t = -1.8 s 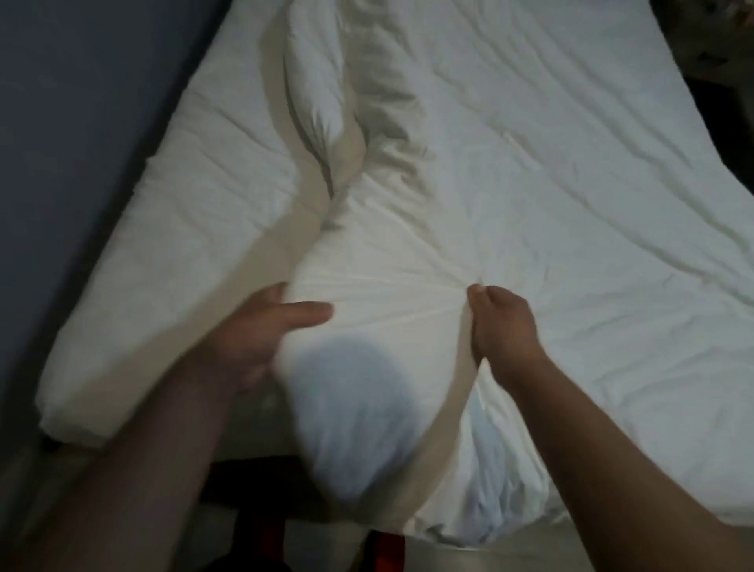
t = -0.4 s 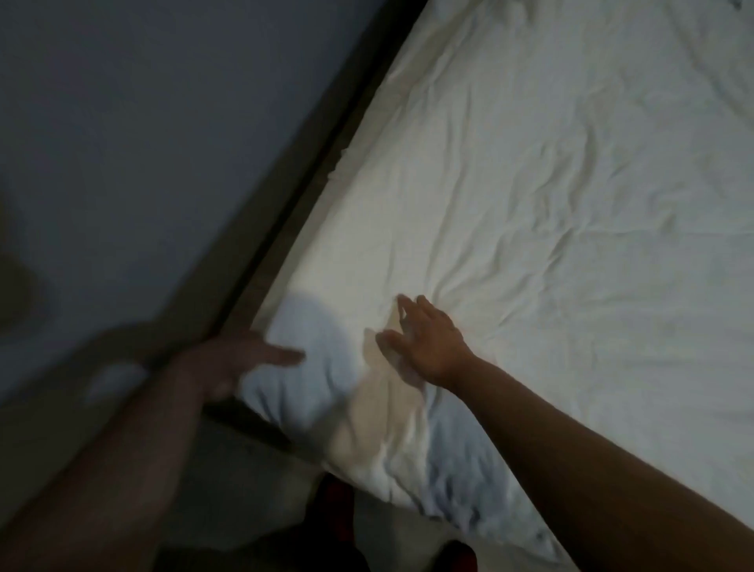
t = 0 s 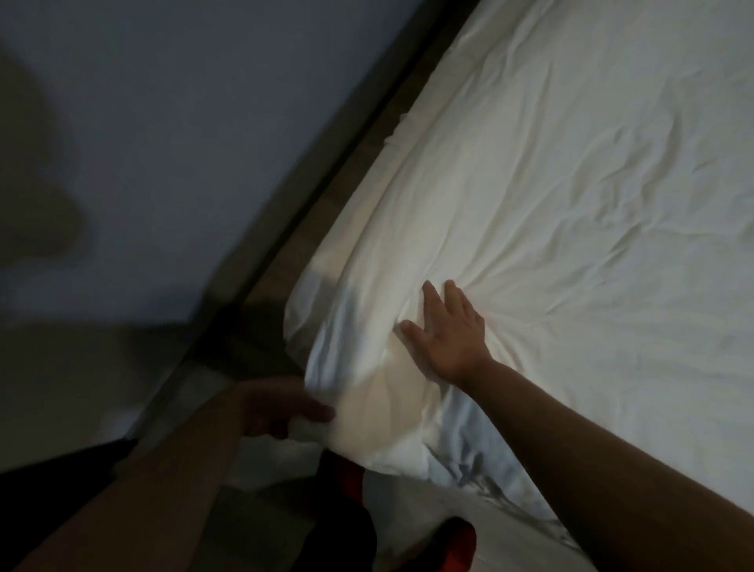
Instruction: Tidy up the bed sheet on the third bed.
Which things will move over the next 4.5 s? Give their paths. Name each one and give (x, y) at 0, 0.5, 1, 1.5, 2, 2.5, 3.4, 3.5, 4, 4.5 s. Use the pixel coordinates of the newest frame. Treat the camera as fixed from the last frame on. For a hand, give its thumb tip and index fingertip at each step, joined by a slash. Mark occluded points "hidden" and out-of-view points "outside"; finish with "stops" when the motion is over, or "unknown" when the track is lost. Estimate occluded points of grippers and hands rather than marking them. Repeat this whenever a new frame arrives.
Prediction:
white duvet: (560, 254) (728, 218) stops
left hand: (336, 435)/(336, 412) (350, 303)/(324, 256) (424, 316)/(394, 260) (653, 449)/(637, 424) unknown
right hand: (402, 319)/(430, 282) (461, 321)/(478, 285) (557, 361)/(590, 340) outside unknown

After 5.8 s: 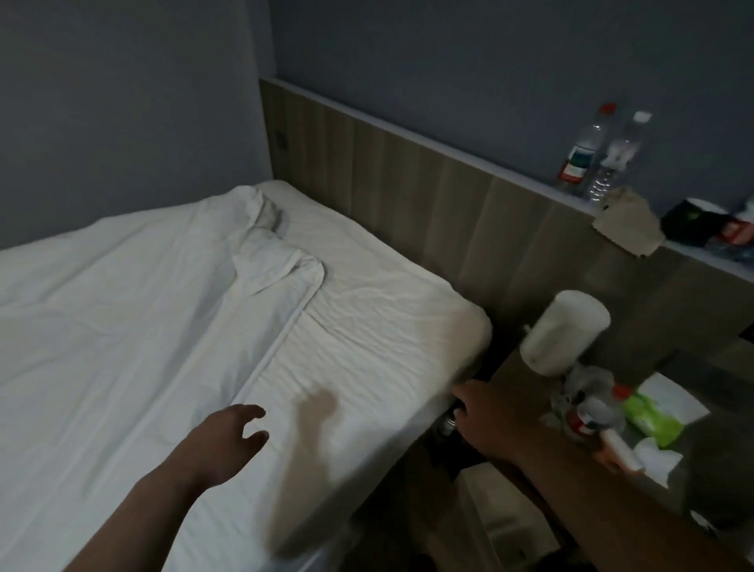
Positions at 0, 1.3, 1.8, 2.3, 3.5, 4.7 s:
white duvet: (130, 342) (130, 342) (147, 327) (186, 312) (242, 313) (202, 371)
left hand: (264, 432)/(264, 411) (271, 326)/(240, 322) (262, 351)/(244, 354) (270, 336)/(260, 347) (305, 351)/(306, 356) (288, 450)/(253, 453)
right hand: (454, 406)/(450, 389) (301, 312)/(289, 301) (269, 298)/(274, 290) (311, 289)/(320, 294) (352, 329)/(342, 317) (329, 415)/(311, 399)

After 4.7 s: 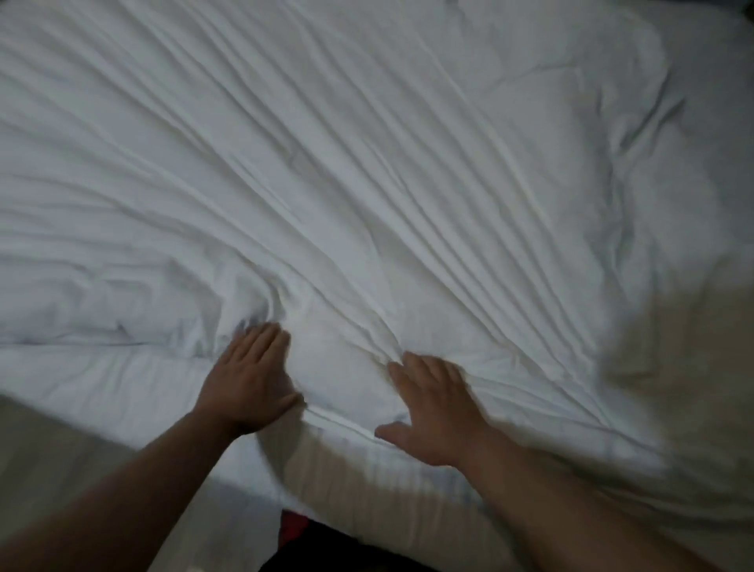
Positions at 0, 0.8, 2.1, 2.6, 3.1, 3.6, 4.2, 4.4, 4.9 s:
white duvet: (342, 200) (199, 219) (294, 247) (470, 276) (556, 292) (536, 296) (90, 38) stops
left hand: (300, 397)/(282, 346) (218, 399)/(205, 397) (218, 391)/(185, 349) (569, 442)/(520, 398) (596, 407)/(565, 405) (595, 484)/(573, 442) (403, 331)/(385, 285) outside unknown
right hand: (379, 433)/(395, 375) (281, 423)/(323, 425) (341, 440)/(352, 404) (688, 435)/outside outside outside (538, 328)/(529, 294) (247, 153)/(282, 102) unknown

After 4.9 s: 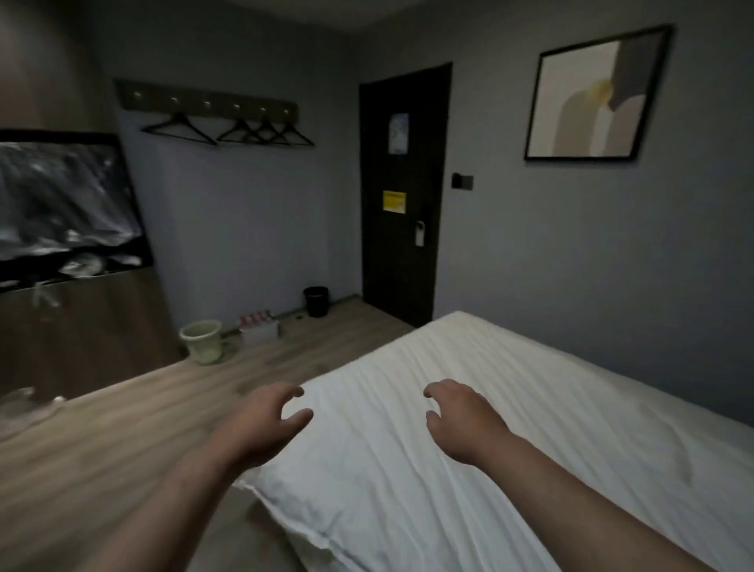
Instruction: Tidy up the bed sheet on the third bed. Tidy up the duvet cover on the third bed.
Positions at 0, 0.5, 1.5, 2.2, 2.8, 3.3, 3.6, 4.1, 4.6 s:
left hand: (310, 411)/(301, 390) (203, 338)/(191, 325) (89, 281)/(89, 275) (164, 252)/(167, 249) (279, 246)/(286, 244) (349, 238)/(356, 236) (378, 235)/(386, 234) (432, 232)/(447, 240) (483, 242)/(496, 248)
right hand: (430, 406)/(424, 387) (319, 332)/(316, 324) (187, 281)/(195, 275) (227, 261)/(232, 261) (309, 266)/(317, 267) (371, 257)/(380, 257) (393, 254)/(402, 255) (443, 262)/(451, 264) (473, 258)/(480, 262)

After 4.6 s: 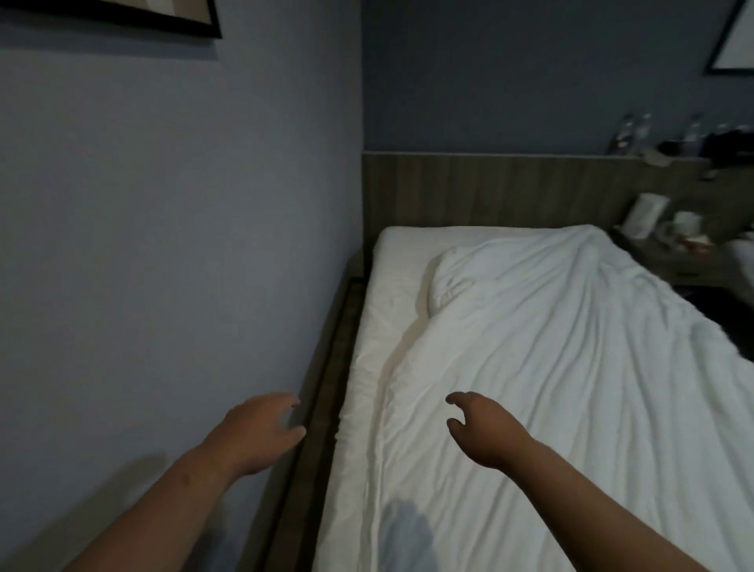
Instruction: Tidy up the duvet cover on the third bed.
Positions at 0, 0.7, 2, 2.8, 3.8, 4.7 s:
white duvet: (577, 389) (577, 389) (577, 389) (577, 389) (494, 252) (469, 239)
left hand: (307, 427)/(296, 394) (321, 299)/(324, 290) (379, 220)/(381, 217) (415, 224)/(418, 223) (445, 250)/(446, 258) (413, 238)/(412, 238)
right hand: (450, 416)/(448, 393) (390, 329)/(399, 318) (422, 227)/(428, 228) (435, 240)/(443, 242) (447, 243)/(447, 242) (412, 243)/(424, 251)

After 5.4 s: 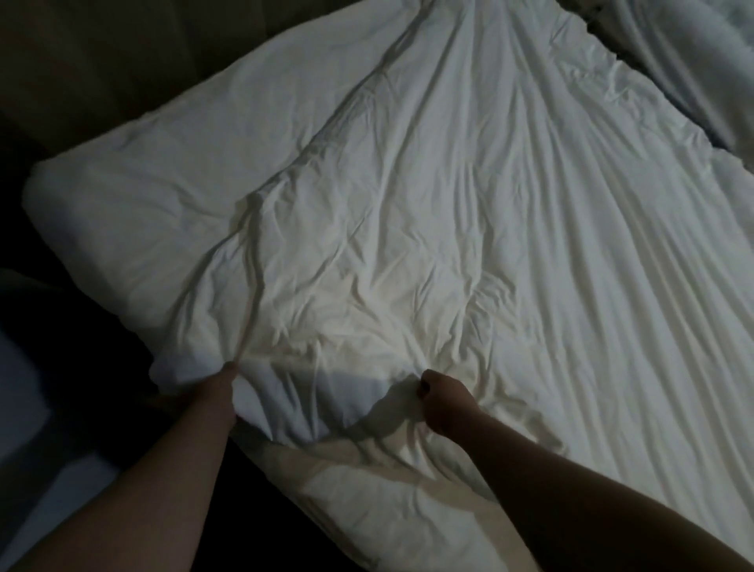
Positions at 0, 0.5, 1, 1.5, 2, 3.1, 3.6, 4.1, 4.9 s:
white duvet: (495, 265) (490, 227) (448, 214) (413, 193) (471, 237) (601, 428) stops
left hand: (231, 356)/(218, 371) (50, 190)/(2, 199) (71, 225)/(21, 238) (49, 170)/(66, 183) (124, 67)/(116, 61) (409, 271)/(405, 250) (558, 446)/(547, 406) (535, 474)/(547, 437) (531, 483)/(549, 444)
right hand: (422, 387)/(423, 399) (362, 330)/(372, 342) (253, 305)/(256, 309) (165, 239)/(192, 215) (215, 352)/(239, 349) (502, 369)/(514, 359) (589, 509)/(608, 503) (577, 502)/(603, 497) (569, 502)/(598, 496)

